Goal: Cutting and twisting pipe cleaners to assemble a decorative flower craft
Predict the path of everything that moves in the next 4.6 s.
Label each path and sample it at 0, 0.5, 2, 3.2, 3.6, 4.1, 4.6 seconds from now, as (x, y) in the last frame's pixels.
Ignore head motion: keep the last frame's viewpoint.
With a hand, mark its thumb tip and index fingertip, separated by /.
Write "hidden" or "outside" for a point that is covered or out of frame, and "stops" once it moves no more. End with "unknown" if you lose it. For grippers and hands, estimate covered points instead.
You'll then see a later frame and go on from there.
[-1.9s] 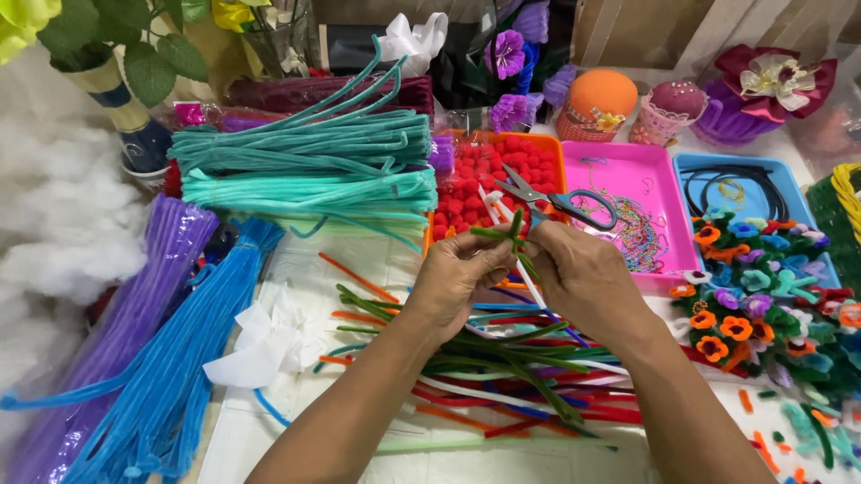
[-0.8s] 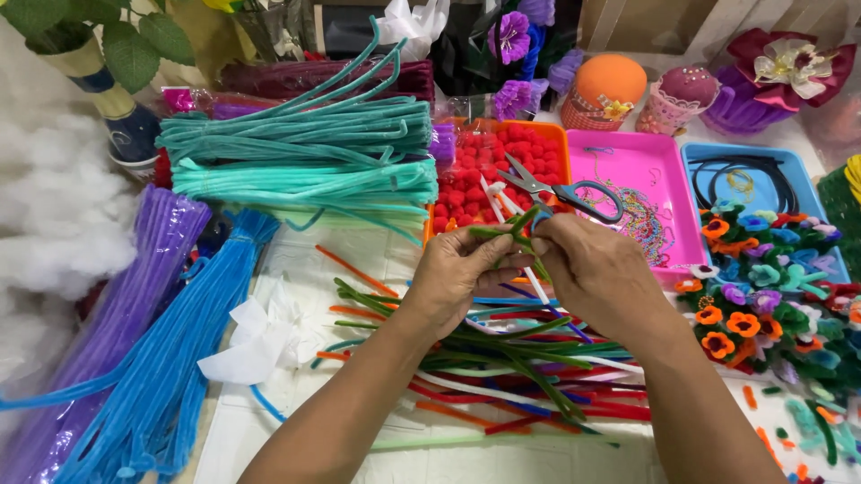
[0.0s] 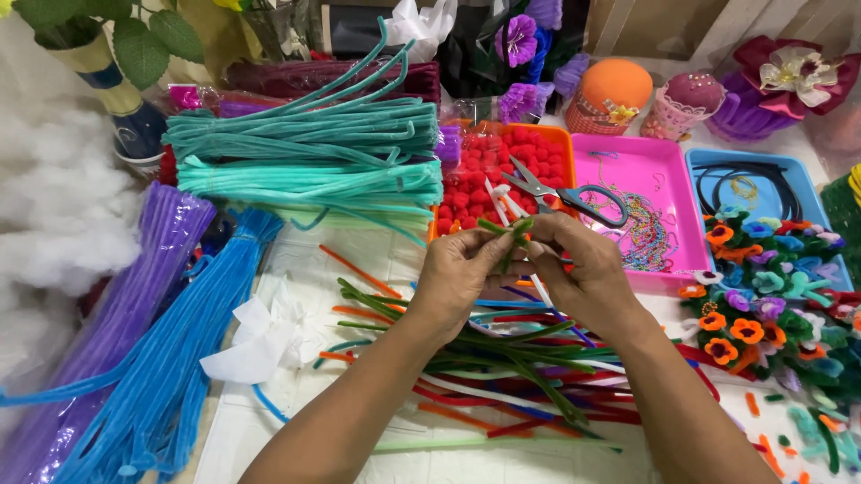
short twisted green pipe cleaner: (511, 238) (508, 245) (509, 247) (535, 247) (526, 269) (533, 260) (527, 274)
left hand: (512, 234)/(519, 239) (510, 239)/(521, 246) (501, 251)/(501, 265) (526, 260)/(540, 265) (529, 254)/(544, 271) (540, 272)/(542, 274) (538, 277)/(535, 278)
right hand: (531, 243)/(517, 237) (540, 244)/(506, 244) (527, 246)/(532, 247) (551, 232)/(541, 232) (551, 239)/(538, 240) (546, 244)/(534, 244) (544, 249)/(535, 251)

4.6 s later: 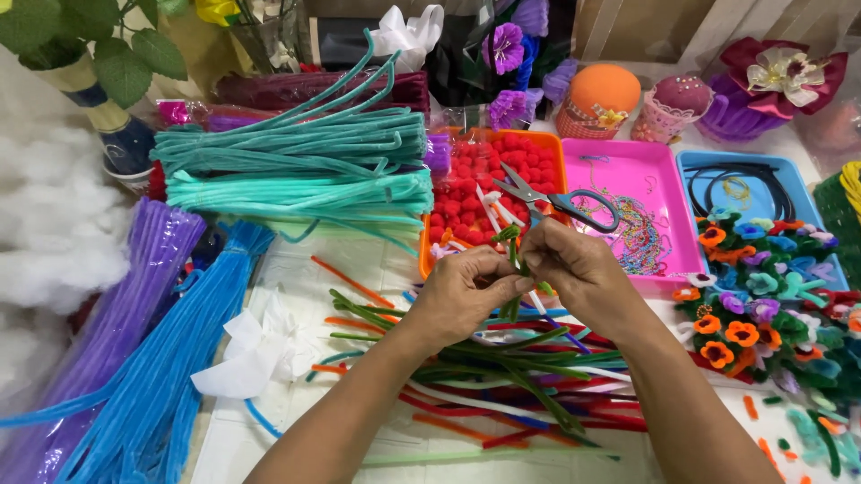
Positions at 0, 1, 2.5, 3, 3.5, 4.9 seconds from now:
short twisted green pipe cleaner: (519, 280) (494, 245) (492, 250) (501, 255) (513, 258) (514, 284)
left hand: (530, 282)/(527, 283) (502, 248)/(501, 242) (499, 249)/(496, 238) (502, 259)/(506, 250) (505, 251)/(530, 230) (521, 283)/(523, 277)
right hand: (536, 254)/(526, 256) (524, 263)/(522, 267) (509, 259)/(508, 254) (518, 252)/(514, 271) (521, 268)/(521, 264) (528, 261)/(535, 276)

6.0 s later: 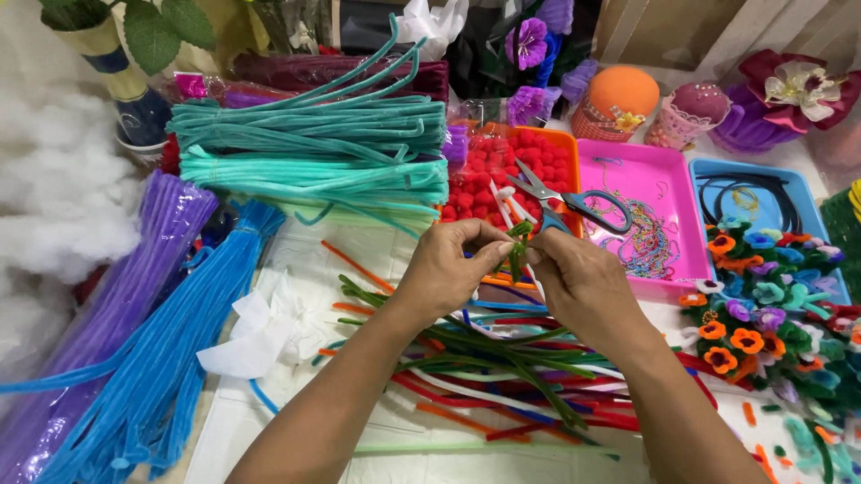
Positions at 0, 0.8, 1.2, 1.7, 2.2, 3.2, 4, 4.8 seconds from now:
short twisted green pipe cleaner: (518, 254) (521, 249) (526, 254) (518, 258) (518, 253) (520, 257) (521, 250) (508, 285)
left hand: (511, 248)/(514, 241) (509, 253)/(516, 240) (503, 262)/(518, 244) (508, 255)/(515, 245) (519, 239)/(519, 228) (520, 241)/(524, 234) (524, 246)/(520, 234) (506, 283)/(509, 272)
right hand: (536, 254)/(534, 268) (526, 265)/(528, 267) (540, 264)/(546, 267) (532, 260)/(527, 270) (528, 250)/(524, 263) (526, 254)/(525, 282) (520, 258)/(530, 277) (505, 308)/(508, 333)

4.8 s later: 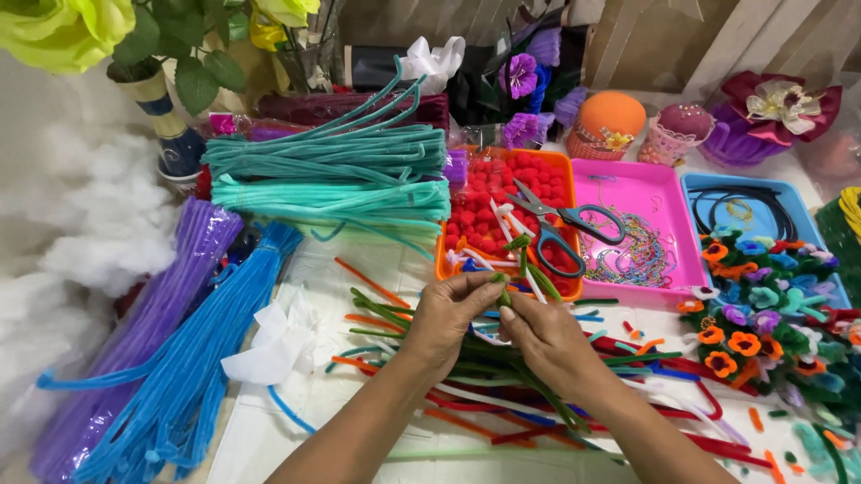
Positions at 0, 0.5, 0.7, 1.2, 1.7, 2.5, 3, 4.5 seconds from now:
short twisted green pipe cleaner: (504, 290) (505, 313) (503, 304) (499, 307) (505, 319) (517, 322) (524, 325) (530, 294)
left hand: (501, 288)/(505, 279) (512, 301)/(513, 292) (507, 302)/(493, 286) (513, 320)/(502, 286) (511, 324)/(502, 294) (510, 326)/(511, 286) (532, 330)/(533, 291) (528, 293)/(527, 281)
right hand: (501, 311)/(506, 337) (503, 294)/(501, 290) (508, 298)/(507, 296) (512, 298)/(499, 300) (516, 303)/(510, 314) (511, 317)/(513, 318) (528, 312)/(524, 308) (542, 292)/(532, 292)

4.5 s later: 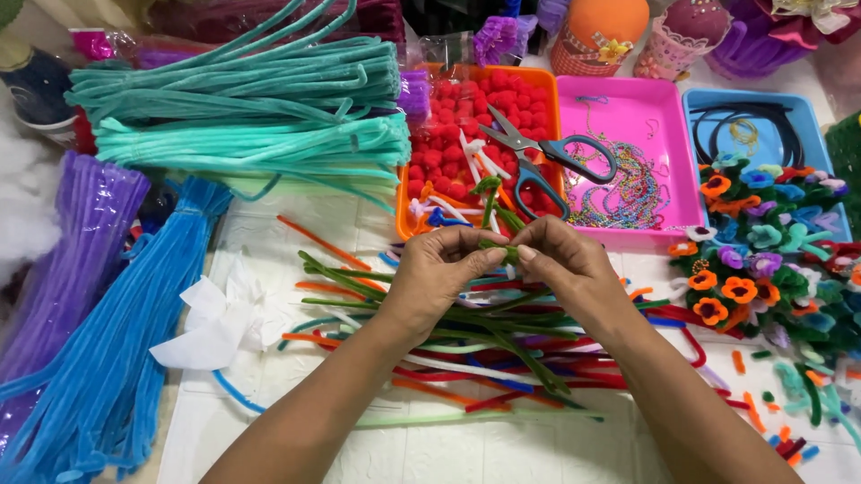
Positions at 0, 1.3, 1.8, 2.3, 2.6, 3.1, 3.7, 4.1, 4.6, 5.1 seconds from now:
short twisted green pipe cleaner: (509, 253) (503, 247) (507, 248) (506, 249) (507, 252) (503, 246) (492, 224) (481, 221) (485, 228) (502, 245)
left hand: (505, 252)/(504, 237) (504, 251)/(506, 239) (507, 245)/(506, 232) (501, 242)/(501, 233) (500, 241)/(498, 233) (508, 248)/(507, 240) (481, 220)/(477, 214) (475, 216)/(471, 209) (488, 222)/(483, 214) (504, 238)/(502, 226)
right hand: (521, 251)/(510, 249) (524, 252)/(516, 257) (521, 249)/(513, 255) (506, 259)/(503, 236) (511, 259)/(507, 245) (523, 254)/(516, 254) (515, 253)/(506, 219) (506, 263)/(497, 218) (503, 267)/(492, 224) (507, 257)/(496, 231)

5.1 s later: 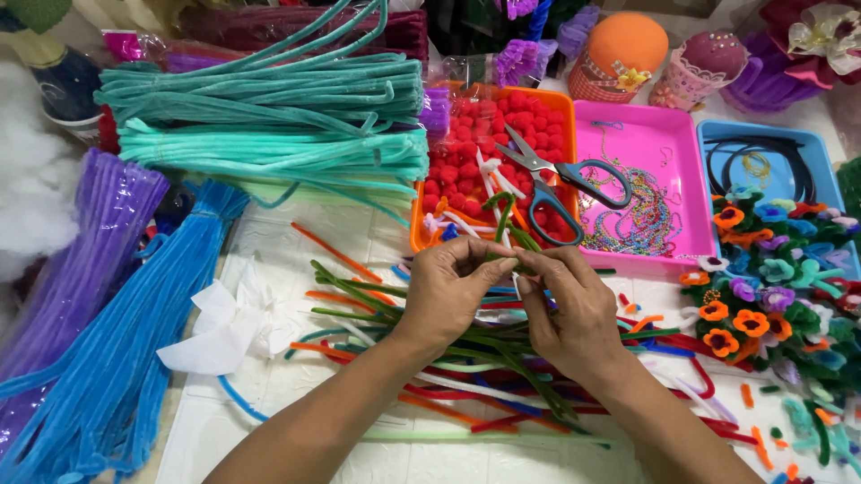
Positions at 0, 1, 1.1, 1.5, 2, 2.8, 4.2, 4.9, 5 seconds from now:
short twisted green pipe cleaner: (518, 265) (515, 266) (517, 269) (517, 271) (518, 273) hidden (561, 223) (546, 211) hidden
left hand: (521, 258)/(518, 246) (512, 258)/(514, 258) (520, 260)/(520, 261) (525, 264)/(525, 265) (527, 272)/(530, 267) (528, 311)/(517, 325) (493, 211)/(505, 205) (492, 227)/(483, 231) (487, 225)/(482, 227)
right hand: (522, 277)/(513, 251) (525, 277)/(527, 264) (517, 288)/(526, 261) (525, 280)/(528, 272) (534, 282)/(522, 289) (534, 300)/(547, 304) (578, 234)/(575, 238) (550, 228)/(553, 212) (550, 223)/(557, 214)

